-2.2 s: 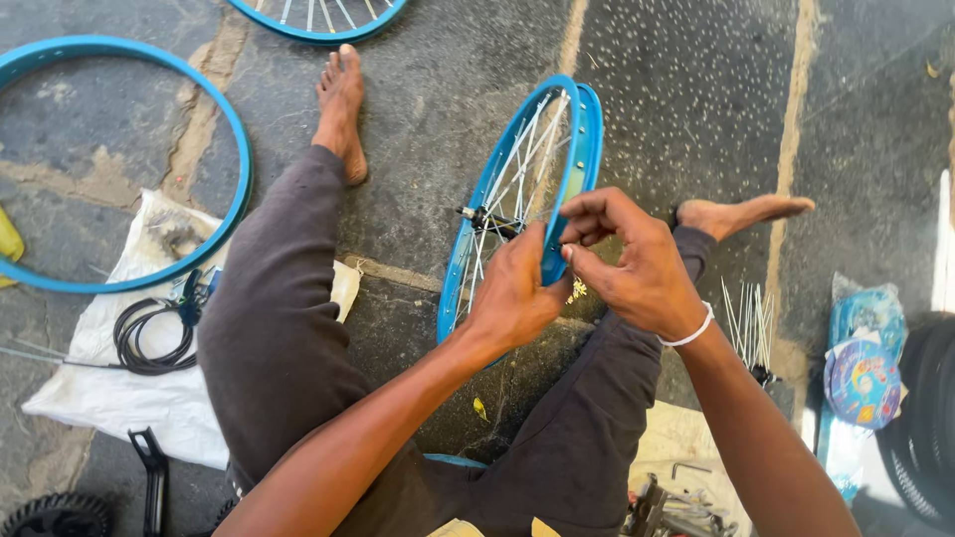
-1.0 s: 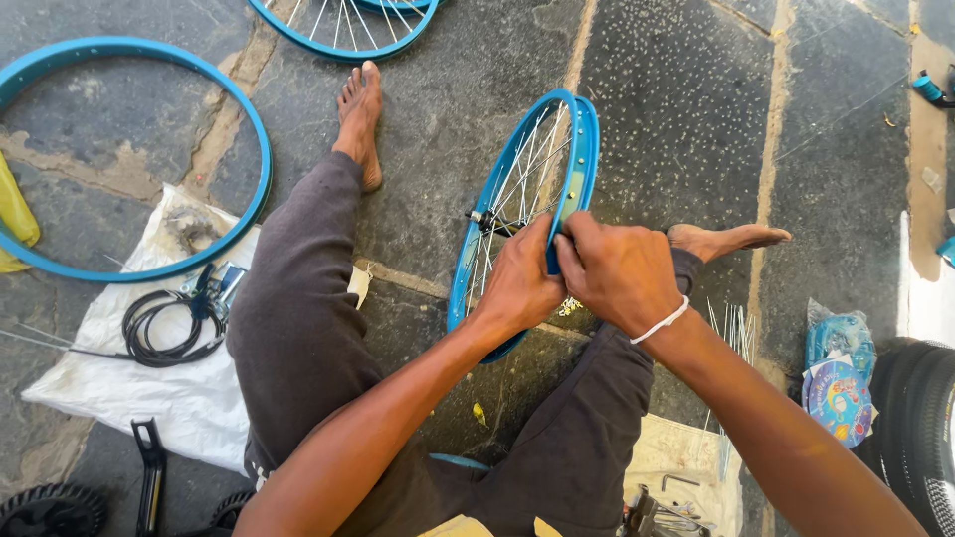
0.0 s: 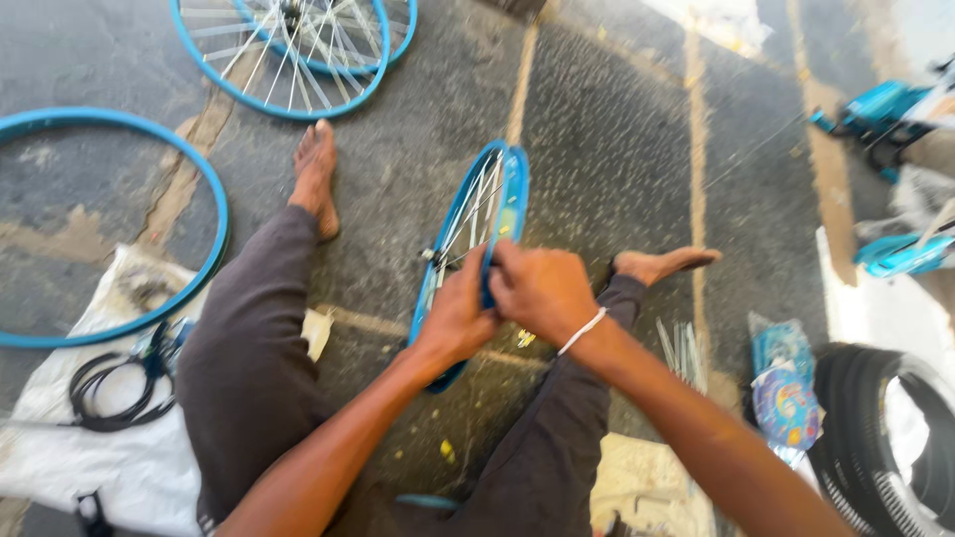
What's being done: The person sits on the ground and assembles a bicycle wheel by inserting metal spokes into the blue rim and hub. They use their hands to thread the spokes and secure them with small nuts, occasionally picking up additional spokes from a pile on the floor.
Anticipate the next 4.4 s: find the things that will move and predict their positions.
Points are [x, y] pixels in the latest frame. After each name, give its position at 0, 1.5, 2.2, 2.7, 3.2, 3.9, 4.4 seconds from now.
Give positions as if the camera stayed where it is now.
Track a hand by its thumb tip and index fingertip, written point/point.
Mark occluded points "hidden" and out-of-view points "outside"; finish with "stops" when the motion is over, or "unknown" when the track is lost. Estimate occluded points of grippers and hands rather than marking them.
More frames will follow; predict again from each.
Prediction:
blue spoked bicycle wheel: [469, 263] [629, 266] [675, 291] [467, 263] outside [175, 28] [175, 28]
bare blue wheel rim: [75, 227] [75, 227] [75, 227] [75, 227] [75, 227] outside [61, 187]
left hand: [501, 298]/[483, 251] [335, 283]/[333, 262] [318, 231]/[326, 226] [257, 83]/[267, 87] [11, 40]/[22, 25] [133, 296]/[114, 288] [172, 62]/[69, 67]
right hand: [491, 270]/[502, 263] [346, 284]/[335, 296] [412, 341]/[409, 337] [454, 353]/[453, 349] [459, 349]/[461, 348] [446, 355]/[452, 352] [409, 323]/[444, 274]

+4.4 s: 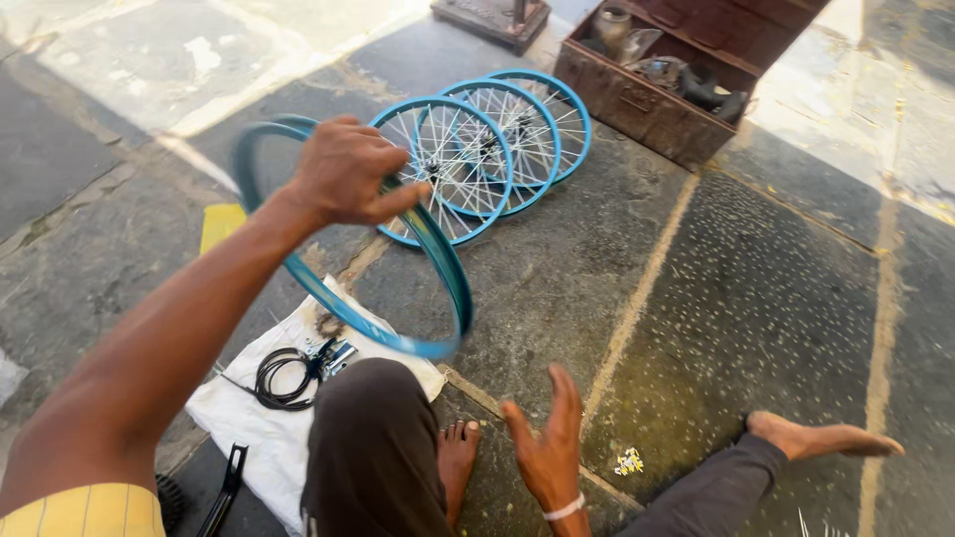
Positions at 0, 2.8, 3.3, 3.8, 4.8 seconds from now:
bare blue wheel rim: [352, 239] [483, 384] stops
black hub with loose spokes: outside outside outside outside [635, 493]
right hand: [506, 410]/[548, 378] outside outside outside [679, 447]/[680, 474]

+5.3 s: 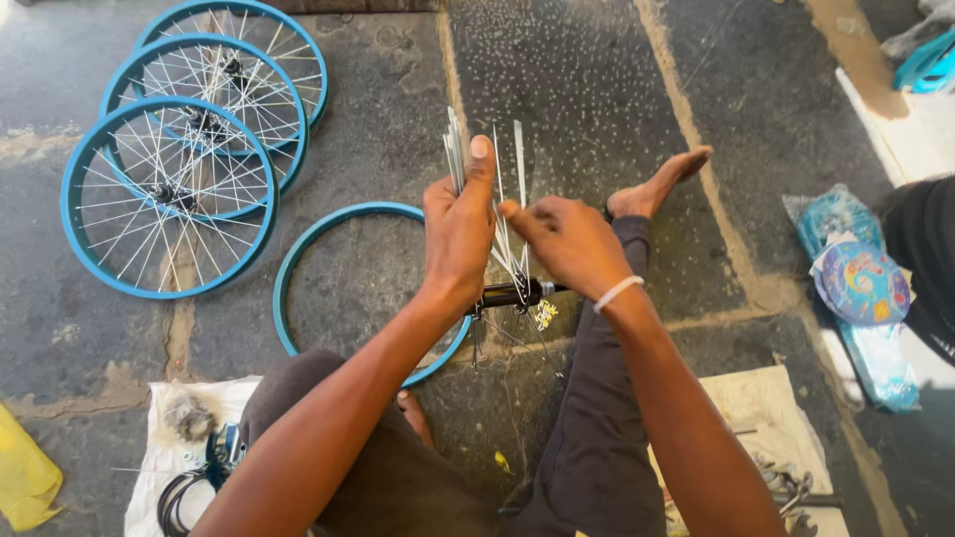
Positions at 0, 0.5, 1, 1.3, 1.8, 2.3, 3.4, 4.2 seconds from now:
black hub with loose spokes: [507, 294] [511, 287] [508, 278] [509, 272] [512, 274] [518, 270] [487, 324] [562, 314]
left hand: [479, 143]/[475, 212] [475, 145]/[478, 209] [461, 144]/[468, 208] [442, 149]/[458, 218] [428, 147]/[449, 218] [488, 162]/[485, 220] [494, 178]/[497, 202] [275, 315]/[244, 340]
right hand: [514, 206]/[539, 228] [526, 221]/[531, 235] [568, 205]/[575, 177] [580, 283]/[571, 259] [559, 293]/[549, 268] [512, 254]/[514, 250] [513, 245]/[501, 281] [612, 226]/[593, 264]

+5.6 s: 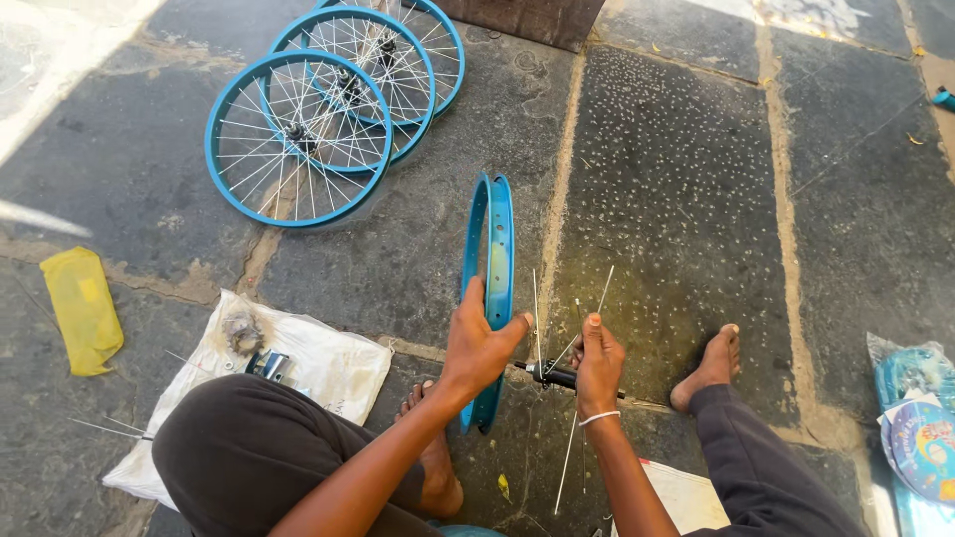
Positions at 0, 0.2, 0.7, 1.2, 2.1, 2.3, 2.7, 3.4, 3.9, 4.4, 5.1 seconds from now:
bare blue wheel rim: [488, 301] [496, 318] [506, 330] [501, 331] [505, 343] [506, 350] [512, 339] [515, 318] [508, 310] [506, 311] [499, 339]
black hub with loose spokes: [558, 376] [545, 382] [521, 384] [524, 383] [531, 373] [531, 374] [532, 379] [529, 337] [526, 328] [524, 325] [490, 346]
small metal spoke nut: hidden hidden hidden hidden hidden hidden hidden hidden hidden [617, 370] [592, 329]
left hand: [526, 314]/[502, 301] [534, 329]/[507, 308] [536, 358]/[535, 316] [530, 369]/[521, 318] [530, 398]/[524, 364] [533, 371]/[530, 341] [525, 360]/[534, 340] [524, 349]/[539, 342] [514, 337]/[532, 342] [516, 332]/[533, 327] [532, 356]/[526, 371]
right hand: [595, 317]/[579, 345] [566, 318]/[556, 350] [526, 326]/[512, 338] [525, 324]/[510, 352] [524, 328]/[504, 348] [534, 328]/[507, 349] [610, 339]/[609, 338] [601, 365]/[605, 366] [584, 365]/[587, 356] [621, 366]/[628, 370] [615, 361]/[619, 353]

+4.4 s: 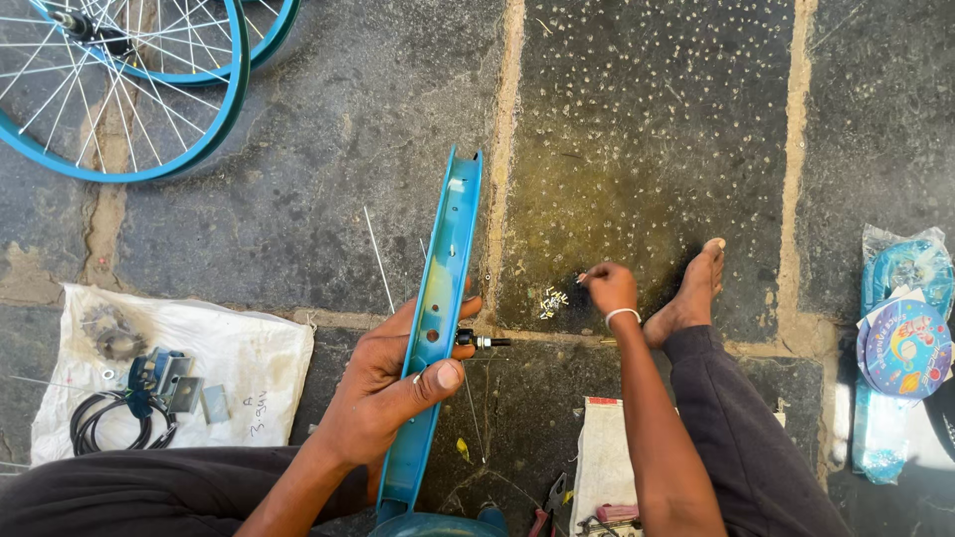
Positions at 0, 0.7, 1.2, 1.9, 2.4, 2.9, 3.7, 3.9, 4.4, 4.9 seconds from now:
bare blue wheel rim: [434, 328] [432, 359] [429, 374] [439, 379] [443, 374] stops
black hub with loose spokes: [463, 339] [415, 362] [397, 357] [405, 355] [412, 355] [412, 352] stops
small metal spoke nut: [580, 277] [558, 268] [514, 251] [534, 290] [542, 289] [550, 269] [537, 296] [542, 274] [535, 292] [541, 297]
left hand: [450, 368]/[477, 328] [475, 389]/[469, 387] [481, 409]/[488, 391] [510, 424]/[527, 390] [520, 425]/[540, 383] [520, 425]/[547, 377] stops
right hand: [585, 273]/[592, 278] [579, 270]/[584, 260] [520, 257]/[512, 234] [542, 291]/[516, 271] [553, 292]/[528, 270] [547, 289]/[564, 265] [537, 300]/[547, 282] [538, 276]/[578, 280] [520, 300]/[559, 281] [536, 302]/[552, 282]

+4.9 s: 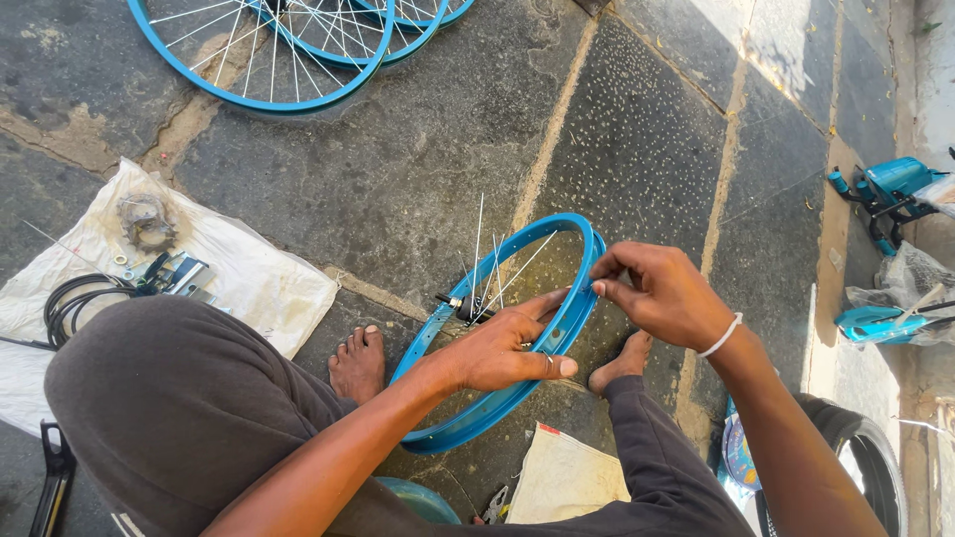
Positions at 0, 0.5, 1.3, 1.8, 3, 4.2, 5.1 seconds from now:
bare blue wheel rim: [497, 333] [496, 334] [497, 313] [489, 315] [493, 318] [482, 320] [498, 315]
black hub with loose spokes: [473, 309] [471, 310] [451, 311] [447, 323] [449, 327] [438, 330] [450, 336]
left hand: [566, 372]/[569, 349] [565, 372]/[566, 355] [572, 332]/[562, 330] [566, 340]/[555, 332] [576, 345]/[555, 337] [568, 347]/[547, 350] [556, 348]/[535, 341]
right hand: [593, 284]/[599, 277] [655, 233]/[653, 268] [592, 332]/[582, 310] [568, 334]/[556, 310] [568, 337]/[561, 290] [584, 265]/[589, 229] [578, 250]/[589, 214]

